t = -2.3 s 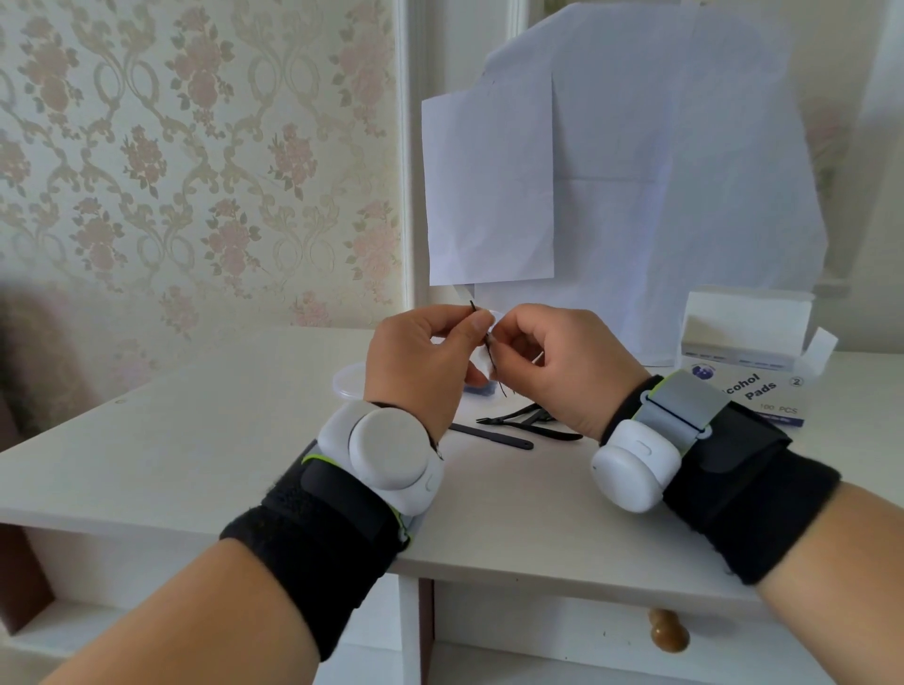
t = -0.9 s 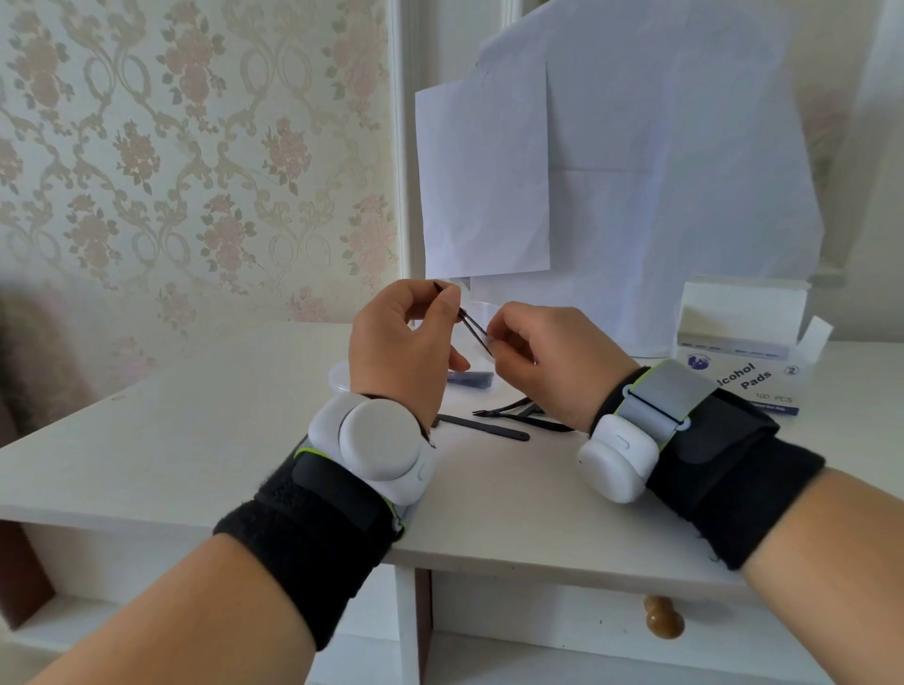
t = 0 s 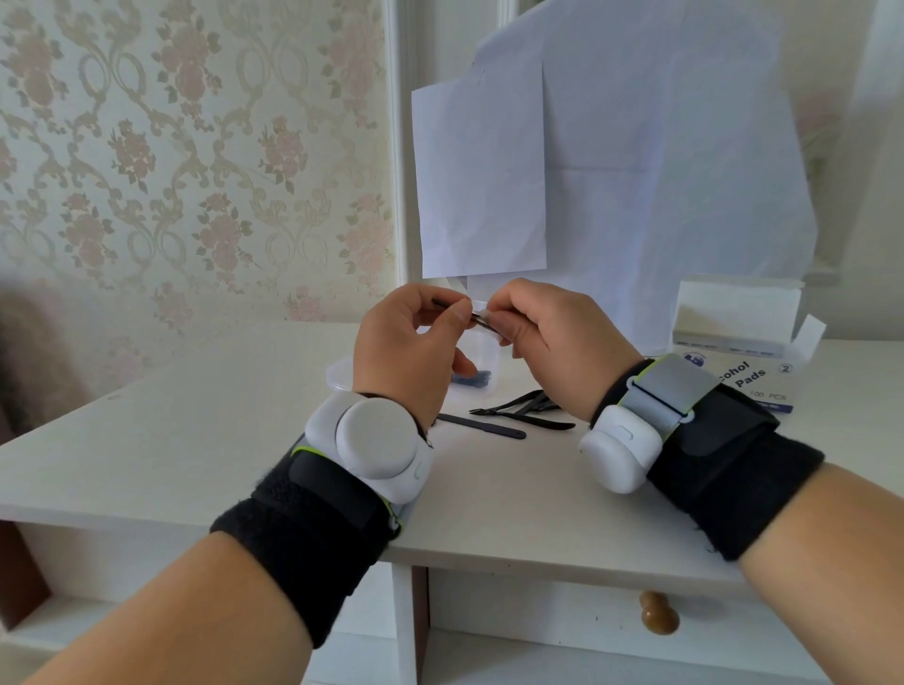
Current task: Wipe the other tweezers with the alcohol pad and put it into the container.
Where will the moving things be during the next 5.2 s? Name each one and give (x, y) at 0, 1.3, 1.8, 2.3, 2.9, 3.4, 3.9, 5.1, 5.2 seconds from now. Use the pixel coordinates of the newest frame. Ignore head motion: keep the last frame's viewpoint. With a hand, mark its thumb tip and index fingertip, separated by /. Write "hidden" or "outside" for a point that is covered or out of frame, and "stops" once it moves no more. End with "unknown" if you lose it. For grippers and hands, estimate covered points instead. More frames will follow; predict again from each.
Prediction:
black tweezers: (473, 318) (491, 319) (500, 326) (496, 321) (507, 326) (503, 320) (512, 310) stops
white alcohol pad: hidden (530, 287) (514, 299) (513, 301) (523, 312) (507, 326) (505, 327) (508, 320) (519, 309)
left hand: (457, 302)/(465, 305) (477, 330)/(492, 333) (490, 336)/(508, 334) (484, 332)/(505, 331) (494, 339)/(512, 335) (496, 332)/(511, 332) (485, 338)/(501, 342) (492, 330)/(509, 341) (494, 333)/(511, 343)
right hand: (490, 309)/(490, 321) (542, 273)/(531, 290) (522, 306)/(512, 310) (527, 301)/(507, 311) (529, 310)/(519, 316) (511, 319)/(501, 321) (510, 320)/(498, 321) (509, 320)/(498, 323) (520, 309)/(508, 318)

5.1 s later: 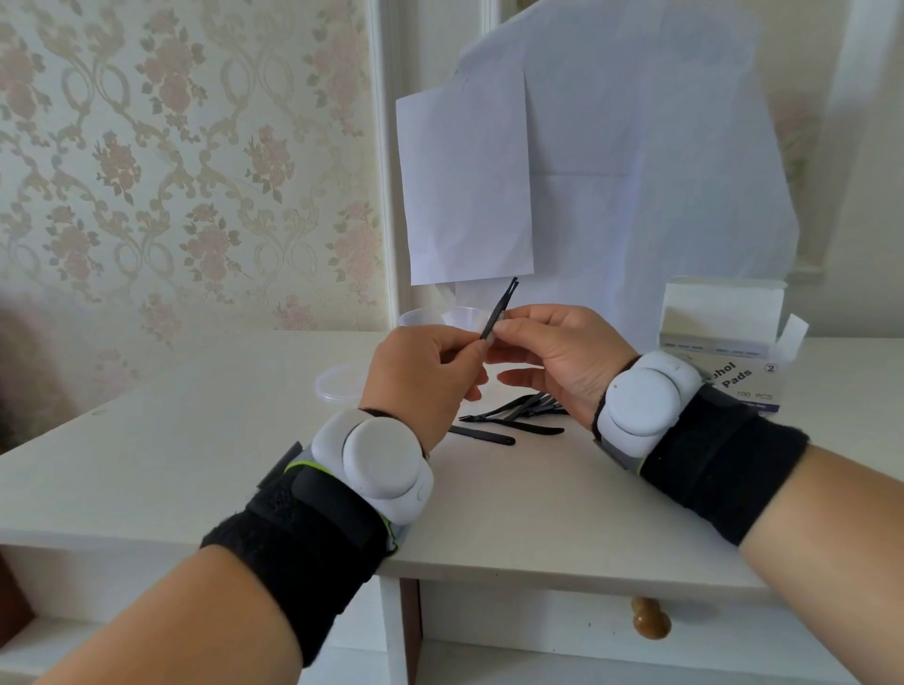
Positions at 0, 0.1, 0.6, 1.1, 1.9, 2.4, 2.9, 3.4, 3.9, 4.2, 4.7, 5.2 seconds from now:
black tweezers: (496, 314) (499, 317) (497, 318) (498, 323) (493, 315) (499, 340) (493, 340) (485, 329) (466, 322) (458, 315) (425, 315) (450, 376)
white alcohol pad: (496, 326) (506, 316) (498, 329) (518, 297) (489, 322) (509, 307) (493, 318) (482, 322) (484, 322) (497, 312) (506, 311) (516, 308)
left hand: (479, 337)/(496, 348) (482, 340)/(499, 349) (479, 342)/(501, 351) (477, 340)/(501, 353) (477, 338)/(488, 377) (483, 361)/(497, 383) (486, 364)/(492, 387) (453, 302)/(448, 267) (435, 309)/(454, 312) (423, 306)/(444, 307) (392, 301)/(403, 300) (412, 305)/(424, 310)
right hand: (497, 326)/(486, 329) (508, 316)/(496, 325) (499, 327)/(492, 334) (520, 293)/(510, 310) (485, 321)/(476, 340) (508, 298)/(501, 321) (489, 318)/(484, 335) (479, 321)/(482, 340) (490, 322)/(485, 322) (505, 301)/(505, 306) (521, 300)/(516, 317) (532, 301)/(527, 317)

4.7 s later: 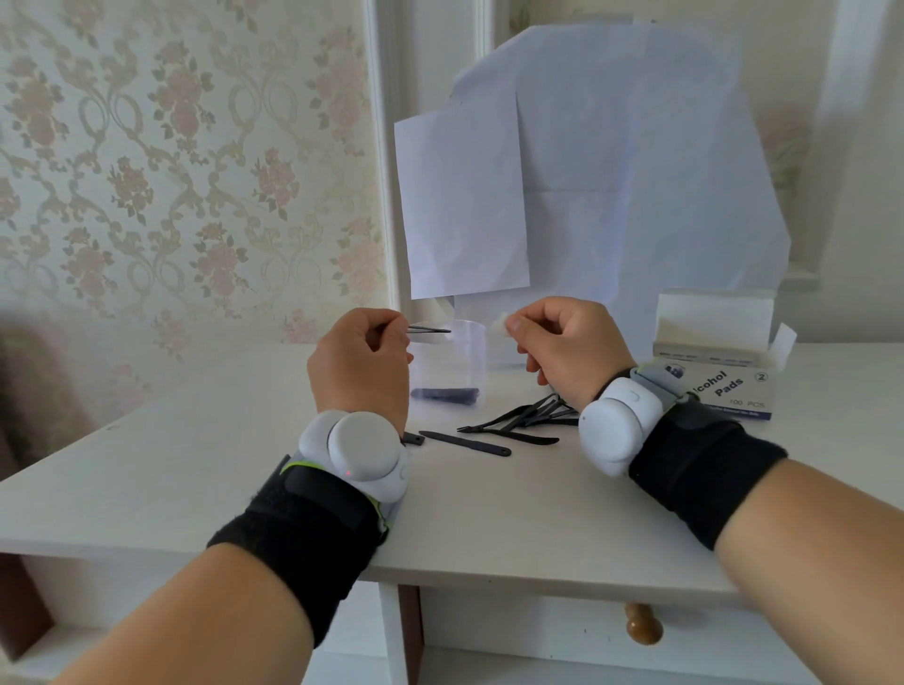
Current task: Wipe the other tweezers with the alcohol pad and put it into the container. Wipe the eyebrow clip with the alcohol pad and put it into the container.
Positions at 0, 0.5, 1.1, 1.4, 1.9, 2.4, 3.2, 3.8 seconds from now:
black tweezers: (422, 331) (447, 388) hidden hidden hidden hidden hidden hidden
white alcohol pad: (501, 325) (511, 322) (512, 337) (510, 338) (514, 336) (506, 326) (528, 322) (531, 318)
black plier-shaped eyebrow clip: (504, 428) (504, 428) (504, 428) (504, 428) (516, 421) (500, 357) (517, 348) (518, 346)
clear round plastic container: (444, 363) (444, 363) (444, 363) (444, 363) (444, 363) (444, 363) (444, 363) (443, 335)
left hand: (390, 318)/(401, 316) (410, 321)/(421, 326) (502, 412)/(508, 411) (498, 411)/(516, 411) (510, 418)/(506, 418) (498, 358)/(494, 370) (475, 345)/(454, 356) (455, 323)/(436, 343)
right hand: (515, 314)/(511, 331) (527, 314)/(522, 330) (534, 331)/(524, 341) (530, 330)/(522, 342) (529, 326)/(525, 342) (520, 319)/(515, 336) (539, 312)/(531, 328) (545, 307)/(537, 322)

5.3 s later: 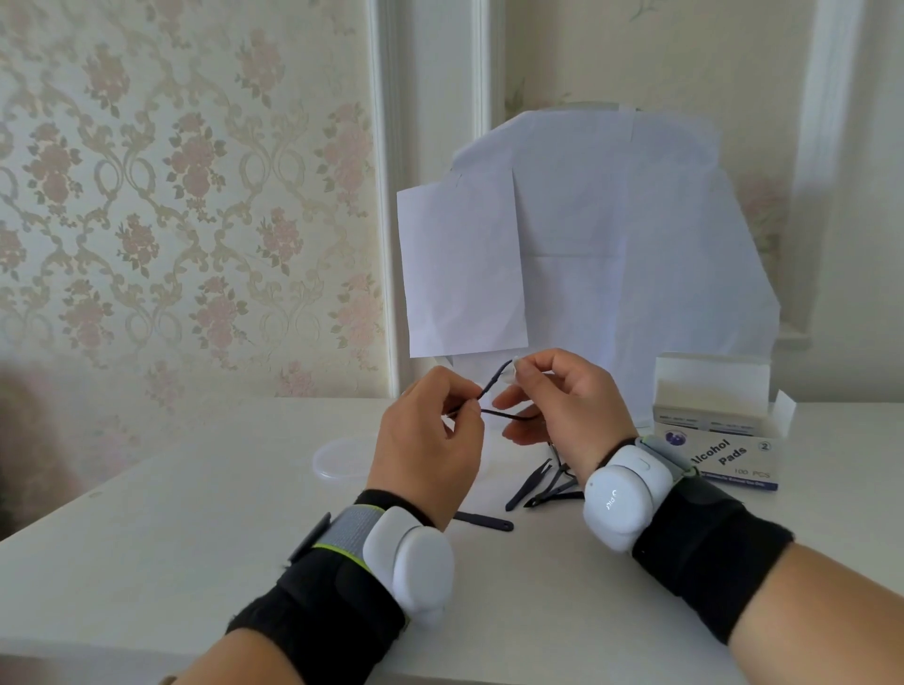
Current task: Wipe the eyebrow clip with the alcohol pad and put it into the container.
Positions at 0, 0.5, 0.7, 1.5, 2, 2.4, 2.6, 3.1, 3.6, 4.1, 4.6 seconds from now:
white alcohol pad: (510, 371) (508, 378) (510, 380) (519, 367) (506, 368) (513, 364) (507, 373) (501, 375) (497, 385) stops
black plier-shaped eyebrow clip: (484, 400) (485, 412) (483, 404) (477, 372) (512, 395) (501, 394) (505, 394) (508, 402) (514, 407) stops
left hand: (471, 400)/(485, 396) (472, 405)/(484, 401) (475, 390)/(469, 378) (472, 371)/(494, 384) (509, 386)/(523, 411) (500, 381)/(514, 408) (500, 384)/(514, 411) (501, 389)/(517, 413) (507, 394)/(523, 417) (507, 390)/(526, 412) (508, 399)/(515, 434)
right hand: (523, 363)/(512, 377) (516, 375)/(507, 382) (513, 376)/(506, 382) (523, 363)/(519, 371) (516, 367)/(503, 372) (524, 362)/(511, 374) (512, 375)/(497, 383) (502, 366)/(491, 385) (502, 379)/(493, 390) (504, 385)/(488, 389) (506, 387)/(495, 392)

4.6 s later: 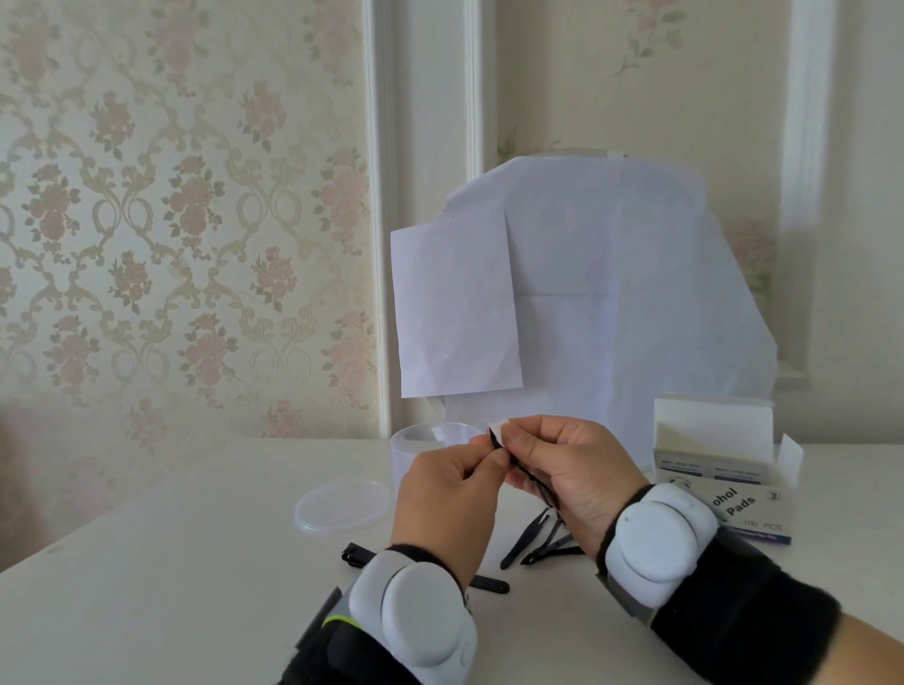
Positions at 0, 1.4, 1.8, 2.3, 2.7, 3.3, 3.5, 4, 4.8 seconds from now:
white alcohol pad: (496, 432) (499, 421) (513, 408) (492, 419) (497, 421) (494, 417) (526, 399) (495, 418) (506, 419)
black plier-shaped eyebrow clip: (510, 459) (513, 451) (505, 446) (504, 454) (519, 466) (512, 455) (491, 434) (491, 433) (496, 427)
left hand: (502, 445)/(510, 483) (507, 435)/(527, 454) (492, 439)/(507, 462) (493, 441)/(502, 484) (498, 443)/(494, 492) (495, 439)/(507, 463) (476, 429)/(495, 439) (484, 427)/(503, 460) (471, 425)/(495, 438)
right hand: (500, 431)/(489, 437) (506, 419)/(499, 433) (531, 397)/(519, 400) (499, 409)/(492, 410) (492, 420)/(495, 425) (499, 407)/(487, 409) (539, 387)/(526, 398) (497, 427)/(485, 435) (513, 416)/(499, 421)

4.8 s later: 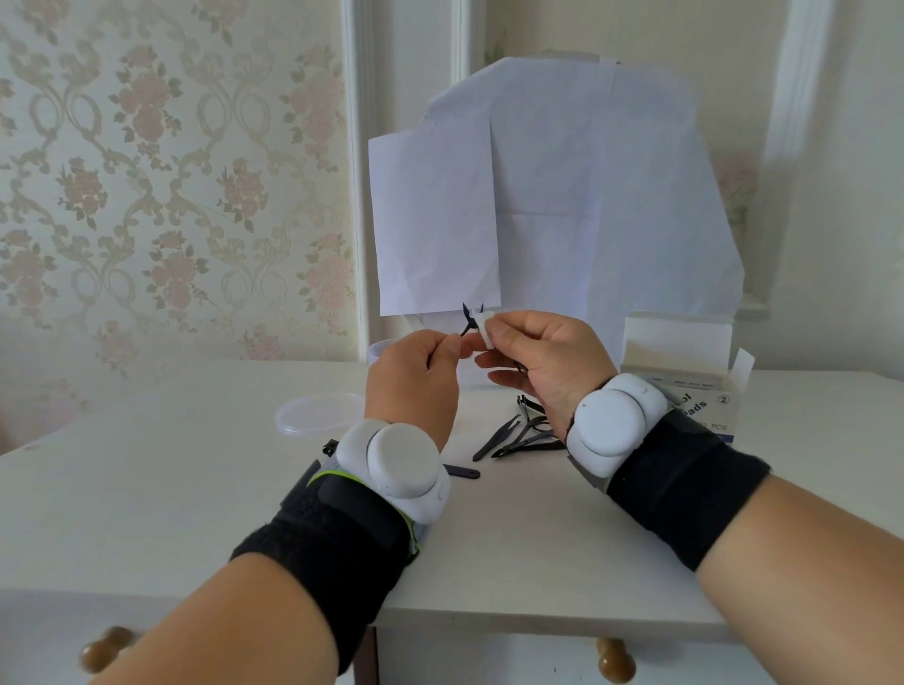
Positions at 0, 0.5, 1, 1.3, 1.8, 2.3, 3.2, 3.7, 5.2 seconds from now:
white alcohol pad: (483, 326) (478, 334) (470, 333) (469, 330) (483, 331) (480, 329) (493, 314) (464, 339) hidden
black plier-shaped eyebrow clip: (473, 333) (474, 332) (470, 326) (457, 314) (454, 328) (440, 333) (487, 360) (459, 339) (450, 321)
left hand: (448, 330)/(471, 345) (451, 330)/(474, 351) (443, 326)/(469, 344) (422, 321)/(453, 341) (441, 308)/(452, 319) (414, 321)/(428, 324) (477, 352)/(487, 363) (440, 333)/(449, 330) (436, 330)/(451, 332)
right hand: (490, 324)/(476, 329) (482, 330)/(483, 348) (481, 327)/(482, 344) (481, 325)/(478, 340) (497, 322)/(483, 328) (496, 322)/(480, 322) (503, 309)/(495, 321) (474, 332)/(461, 338) (458, 337)/(454, 348)

